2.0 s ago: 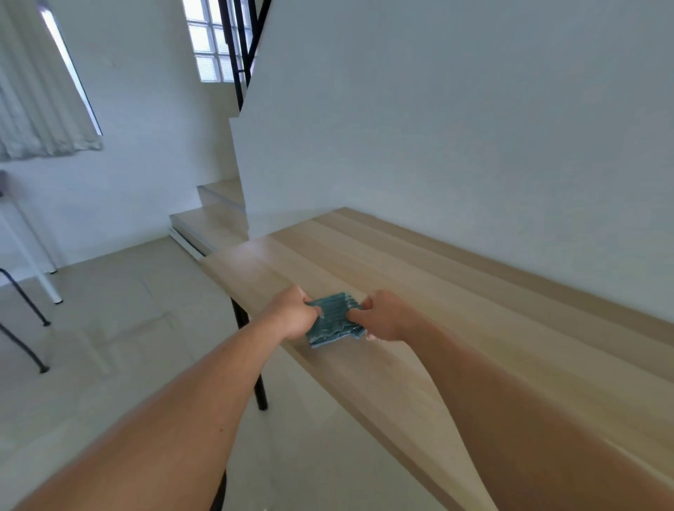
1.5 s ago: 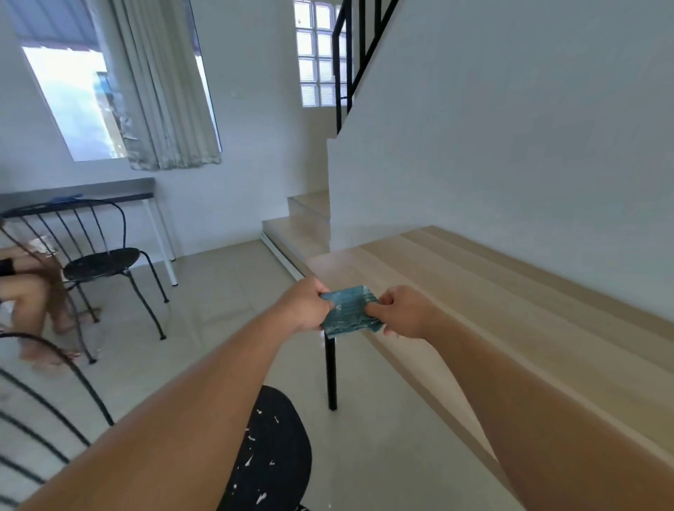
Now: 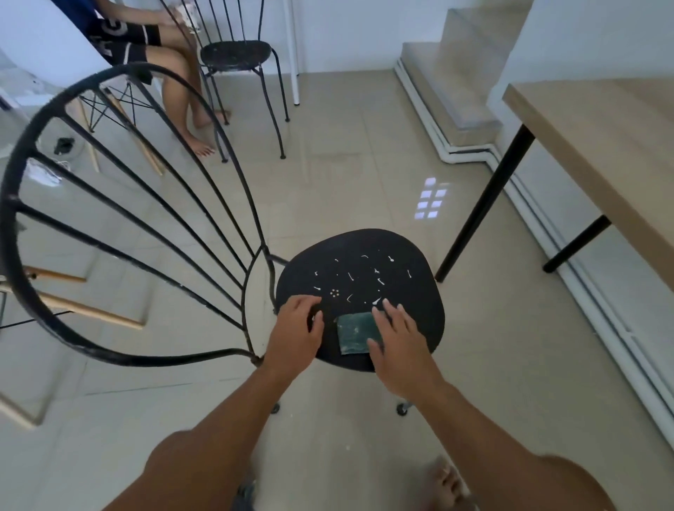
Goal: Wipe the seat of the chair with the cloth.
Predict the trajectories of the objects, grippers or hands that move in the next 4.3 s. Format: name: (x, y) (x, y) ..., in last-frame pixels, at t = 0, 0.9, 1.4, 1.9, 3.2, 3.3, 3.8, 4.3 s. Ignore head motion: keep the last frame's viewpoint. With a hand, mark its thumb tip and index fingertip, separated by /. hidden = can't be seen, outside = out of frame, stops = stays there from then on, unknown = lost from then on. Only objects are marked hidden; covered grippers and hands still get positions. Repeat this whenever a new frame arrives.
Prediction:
teal cleaning cloth: (358, 332) (379, 298) (382, 311) (321, 321) (308, 290) (329, 300) (303, 276) (391, 264)
left hand: (319, 311)/(318, 297) (329, 332)/(293, 297) (304, 324)/(283, 299) (297, 322)/(284, 297) (302, 324)/(280, 300) (303, 324)/(282, 300) (302, 323)/(281, 299) (343, 320)/(310, 292)
right hand: (370, 337)/(377, 306) (368, 312)/(373, 286) (383, 327)/(377, 302) (325, 340)/(312, 317) (311, 300)/(302, 285) (336, 306)/(325, 294) (302, 288)/(296, 270) (387, 271)/(386, 255)

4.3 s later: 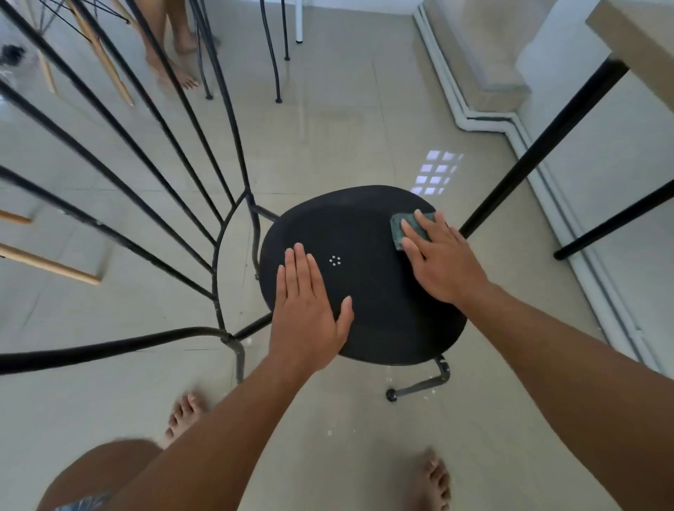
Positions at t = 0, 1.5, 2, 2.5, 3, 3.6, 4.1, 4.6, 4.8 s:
teal cleaning cloth: (411, 231) (405, 232) (369, 276) (420, 270) (441, 327) (452, 337) (447, 360) stops
left hand: (346, 296)/(306, 256) (351, 296)/(310, 254) (343, 293)/(307, 255) (344, 292)/(307, 256) (411, 316)/(408, 275) (426, 320)/(428, 284) stops
right hand: (407, 238)/(405, 219) (407, 237)/(398, 223) (369, 294)/(362, 265) (414, 282)/(416, 257) (442, 345)/(434, 320) (453, 343)/(476, 335) (444, 369)/(451, 366) (428, 365)/(450, 376) (427, 367)/(435, 369)

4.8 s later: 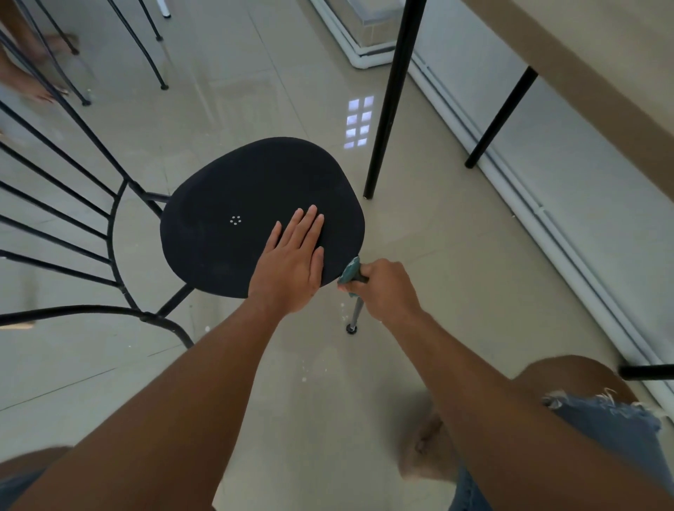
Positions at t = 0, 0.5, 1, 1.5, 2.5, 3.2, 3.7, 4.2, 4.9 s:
teal cleaning cloth: (352, 274) (356, 277) (347, 272) (345, 277) (356, 279) (361, 286) (357, 274) (358, 281) (356, 308)
left hand: (321, 245)/(316, 213) (320, 244)/(316, 213) (322, 245)/(318, 215) (322, 245)/(317, 215) (321, 245)/(318, 214) (331, 247)/(324, 214) (347, 238)/(346, 208) stops
right hand: (339, 285)/(350, 285) (348, 293)/(353, 286) (350, 287)/(360, 260) (342, 298)/(360, 270) (356, 273)/(350, 268) (360, 296)/(363, 290) (342, 277)/(353, 285) (352, 286)/(348, 274) (351, 314)/(359, 313)

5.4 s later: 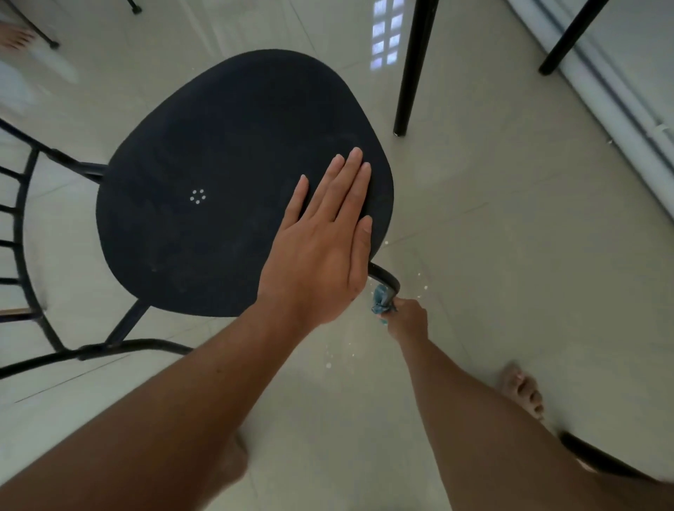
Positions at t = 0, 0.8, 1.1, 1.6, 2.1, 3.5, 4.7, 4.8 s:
teal cleaning cloth: (382, 301) (384, 288) (376, 281) (384, 294) (383, 302) (384, 279) (380, 303) (380, 301)
right hand: (381, 312)/(384, 310) (381, 289)/(372, 279) (384, 268)/(365, 267) (392, 318)/(379, 290) (384, 311)/(385, 302) (383, 284)/(377, 275) (386, 312)/(387, 306) (385, 314)/(388, 307)

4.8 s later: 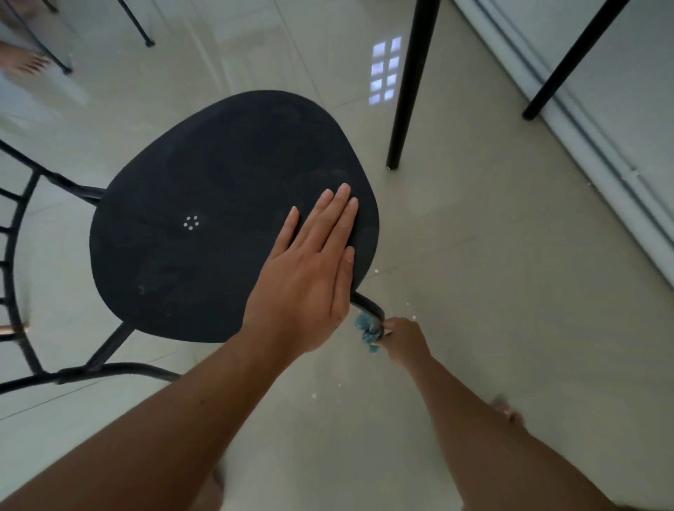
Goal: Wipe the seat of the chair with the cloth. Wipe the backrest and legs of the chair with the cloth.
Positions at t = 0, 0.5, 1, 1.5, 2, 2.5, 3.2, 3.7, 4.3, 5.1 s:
teal cleaning cloth: (369, 330) (374, 322) (366, 311) (351, 313) (262, 295) (216, 300) (123, 338) (123, 337) (105, 451) (121, 386)
left hand: (349, 248)/(350, 199) (348, 253)/(349, 204) (313, 293)/(316, 241) (319, 303)/(336, 289) (233, 281)/(230, 282) (237, 345)/(212, 256) (114, 372)/(89, 309) (126, 375)/(86, 311) (81, 469)/(94, 472) (106, 415)/(120, 380)
right hand: (373, 343)/(376, 336) (371, 338)/(375, 329) (356, 311)/(395, 329) (344, 305)/(368, 318) (331, 308)/(316, 291) (289, 317)/(250, 290) (195, 283)/(197, 237) (188, 290)/(195, 238) (162, 301)/(167, 246) (99, 287)/(95, 234)

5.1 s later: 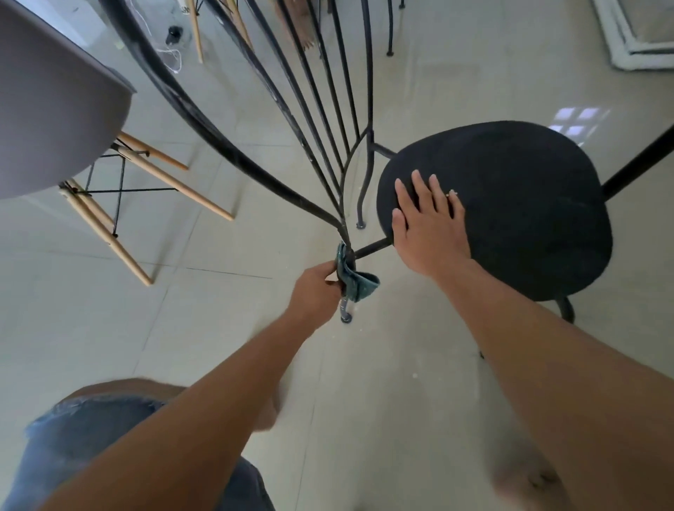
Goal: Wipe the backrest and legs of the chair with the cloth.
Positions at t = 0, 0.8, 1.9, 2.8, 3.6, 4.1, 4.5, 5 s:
teal cleaning cloth: (354, 277) (348, 309) (356, 279) (351, 312) (353, 290) (355, 256) (340, 262) (355, 238)
left hand: (339, 290)/(354, 273) (347, 314)/(347, 302) (348, 286)/(350, 275) (352, 319)/(345, 315) (348, 292)/(354, 280) (352, 253)/(345, 242) (328, 250)/(325, 242) (342, 255)/(342, 228)

